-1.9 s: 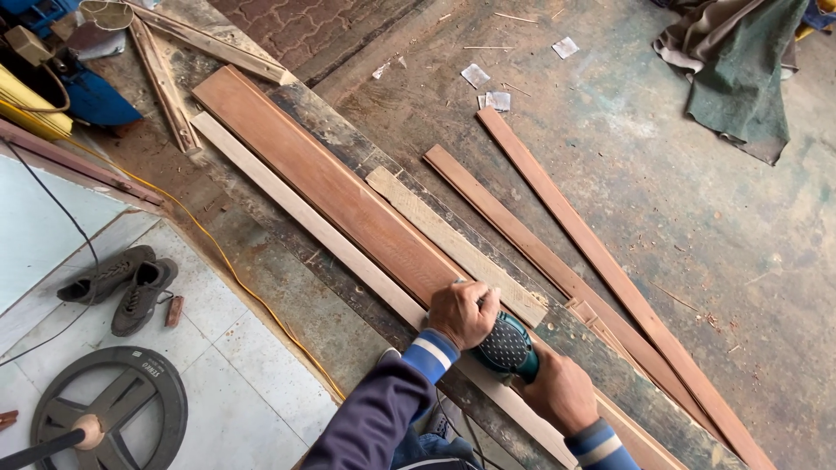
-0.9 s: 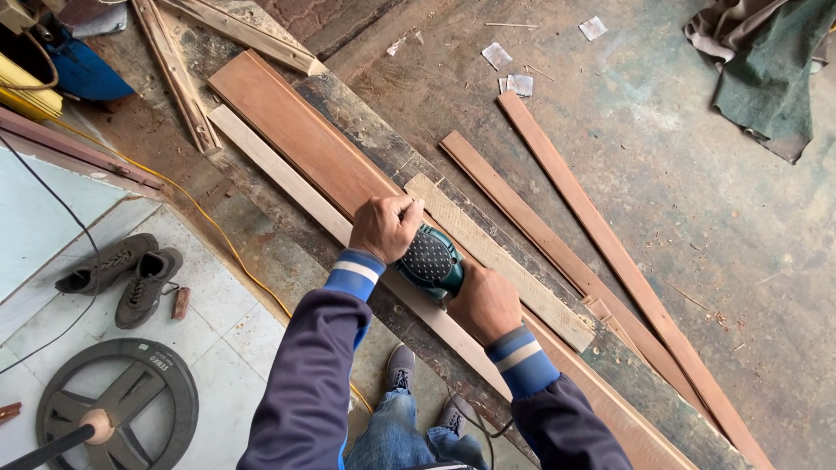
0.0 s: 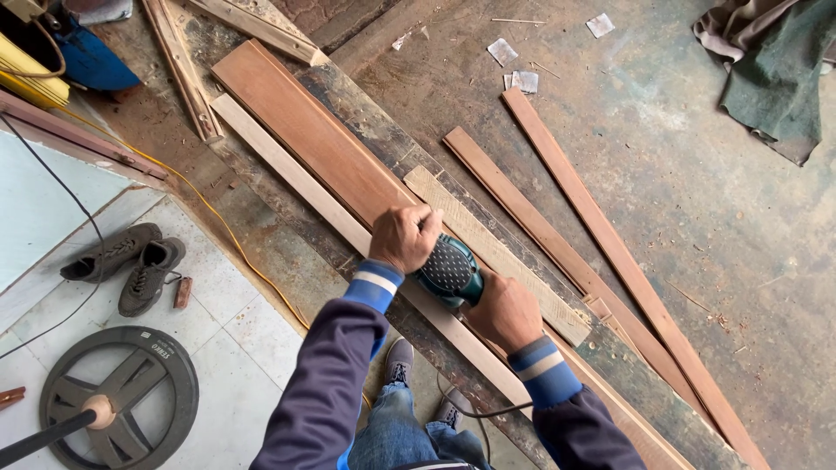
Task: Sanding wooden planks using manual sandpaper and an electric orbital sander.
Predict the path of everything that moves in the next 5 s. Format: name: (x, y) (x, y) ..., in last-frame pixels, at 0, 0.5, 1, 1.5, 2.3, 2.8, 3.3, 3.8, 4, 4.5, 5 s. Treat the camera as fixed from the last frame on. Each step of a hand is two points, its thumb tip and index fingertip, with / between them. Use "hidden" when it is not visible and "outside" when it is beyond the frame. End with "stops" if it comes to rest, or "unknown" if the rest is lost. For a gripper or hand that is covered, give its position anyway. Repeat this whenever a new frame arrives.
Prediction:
teal and black electric orbital sander: (447, 269) (543, 365) (644, 444) outside (630, 409) (594, 377) (563, 355) (532, 326) (515, 307) (481, 267) (483, 266)
left hand: (436, 208)/(428, 233) (537, 305)/(523, 328) (649, 387)/(627, 401) (712, 435)/(685, 445) (636, 351)/(616, 368) (602, 320)/(587, 331) (564, 298)/(551, 311) (533, 269)/(520, 284) (516, 251)/(503, 266) (480, 209)/(465, 228) (489, 209)/(473, 224)
right hand: (465, 305)/(473, 285) (554, 401)/(560, 362) outside/(653, 450) outside (637, 444)/(645, 420) (602, 414)/(613, 390) (575, 395)/(584, 375) (544, 366)/(555, 350) (529, 347)/(541, 332) (494, 308)/(506, 296) (505, 305)/(515, 295)

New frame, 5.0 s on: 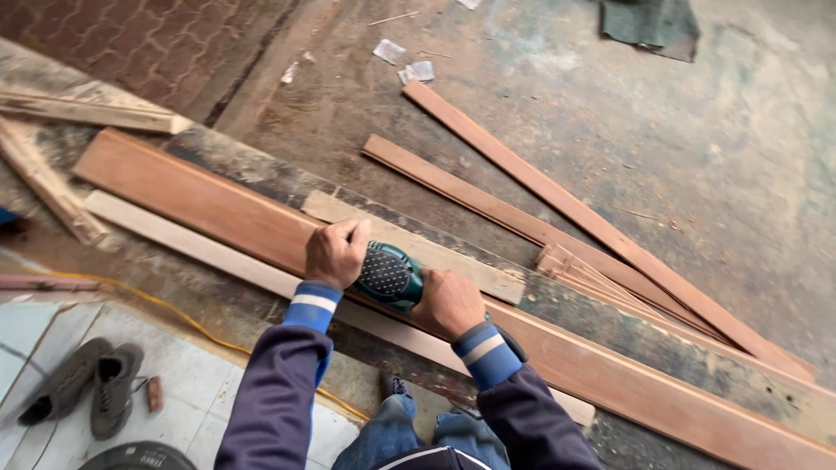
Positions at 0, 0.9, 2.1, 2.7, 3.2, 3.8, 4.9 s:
teal and black electric orbital sander: (384, 274) (622, 378) (626, 370) (654, 417) (618, 408) (687, 434) (703, 413)
left hand: (366, 220)/(361, 239) (600, 323)/(594, 345) (610, 320)/(604, 343) (654, 376)/(633, 392) (611, 365)/(596, 380) (687, 394)/(668, 407) (703, 377)/(680, 384)
right hand: (419, 302)/(427, 288) (642, 408)/(641, 386) (648, 402)/(644, 373) (669, 445)/(663, 410) (636, 437)/(636, 409) (697, 461)/(695, 434) (713, 444)/(706, 417)

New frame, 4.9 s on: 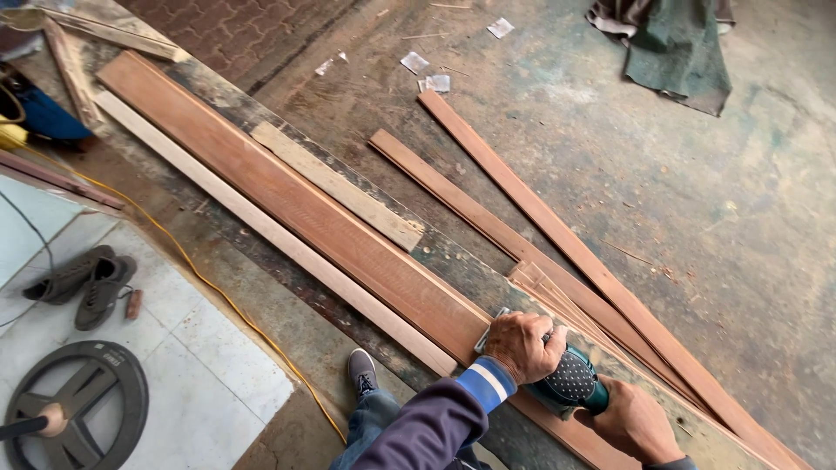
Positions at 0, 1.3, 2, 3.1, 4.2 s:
teal and black electric orbital sander: (568, 376) (368, 259) (387, 271) (376, 266) (281, 188)
left hand: (561, 327)/(545, 336) (352, 209)/(350, 226) (373, 217)/(366, 236) (357, 211)/(356, 224) (259, 132)/(257, 144)
right hand: (578, 416)/(585, 393) (382, 294)/(397, 273) (399, 304)/(415, 289) (392, 305)/(409, 291) (303, 226)/(321, 213)

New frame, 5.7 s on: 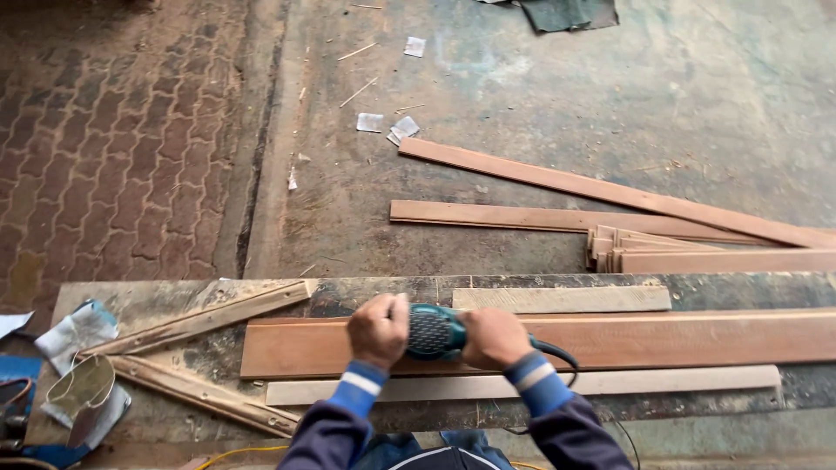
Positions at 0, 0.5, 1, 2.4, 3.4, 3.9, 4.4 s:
teal and black electric orbital sander: (428, 332) (520, 326) (426, 341) (348, 361) (513, 368) (477, 363) (416, 369)
left hand: (398, 295)/(397, 317) (491, 288)/(486, 299) (389, 304)/(389, 325) (302, 326)/(306, 344) (480, 335)/(473, 346) (440, 332)/(435, 342) (372, 338)/(372, 353)
right hand: (467, 347)/(463, 333) (545, 352)/(545, 327) (456, 359)/(458, 336) (382, 381)/(383, 345) (533, 389)/(531, 356) (501, 382)/(499, 349) (449, 386)/(446, 353)

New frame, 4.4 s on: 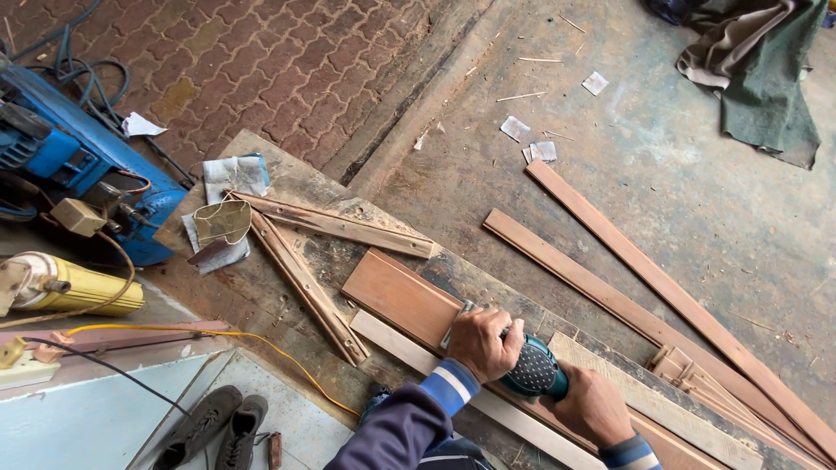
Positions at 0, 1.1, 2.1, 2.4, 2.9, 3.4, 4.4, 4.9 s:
teal and black electric orbital sander: (529, 368) (390, 298) (507, 367) (526, 377) (480, 350) (411, 315) (495, 368) (632, 450)
left hand: (519, 319)/(506, 332) (373, 250)/(365, 268) (495, 318)/(486, 331) (516, 331)/(504, 340) (464, 302)/(457, 315) (395, 267)/(390, 281) (482, 321)/(471, 335) (622, 405)/(608, 416)
right hand: (543, 401)/(550, 371) (415, 328)/(422, 311) (526, 400)/(532, 374) (540, 412)/(546, 377) (497, 383)/(506, 362) (435, 345)/(446, 330) (510, 400)/(519, 377) outside/(646, 452)

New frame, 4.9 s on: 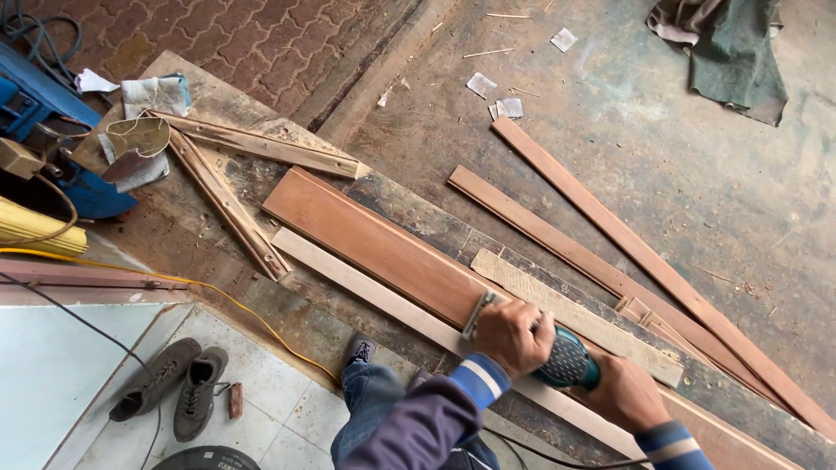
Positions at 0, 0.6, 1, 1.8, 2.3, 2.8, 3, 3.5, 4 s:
teal and black electric orbital sander: (560, 359) (562, 365) (509, 328) (394, 268) (324, 221) (352, 209) (396, 233) (510, 291) (512, 295)
left hand: (546, 310)/(535, 325) (549, 319)/(535, 329) (493, 282)/(482, 293) (372, 217)/(368, 232) (301, 169)/(297, 191) (331, 156)/(330, 179) (378, 179)/(377, 200) (495, 234)/(484, 251) (497, 240)/(486, 255)
right hand: (570, 390)/(579, 367) (566, 395)/(577, 370) (519, 361)/(526, 326) (420, 296)/(426, 278) (354, 250)/(361, 237) (374, 242)/(384, 229) (411, 267)/(424, 247) (525, 330)/(539, 314) (526, 333)/(543, 320)

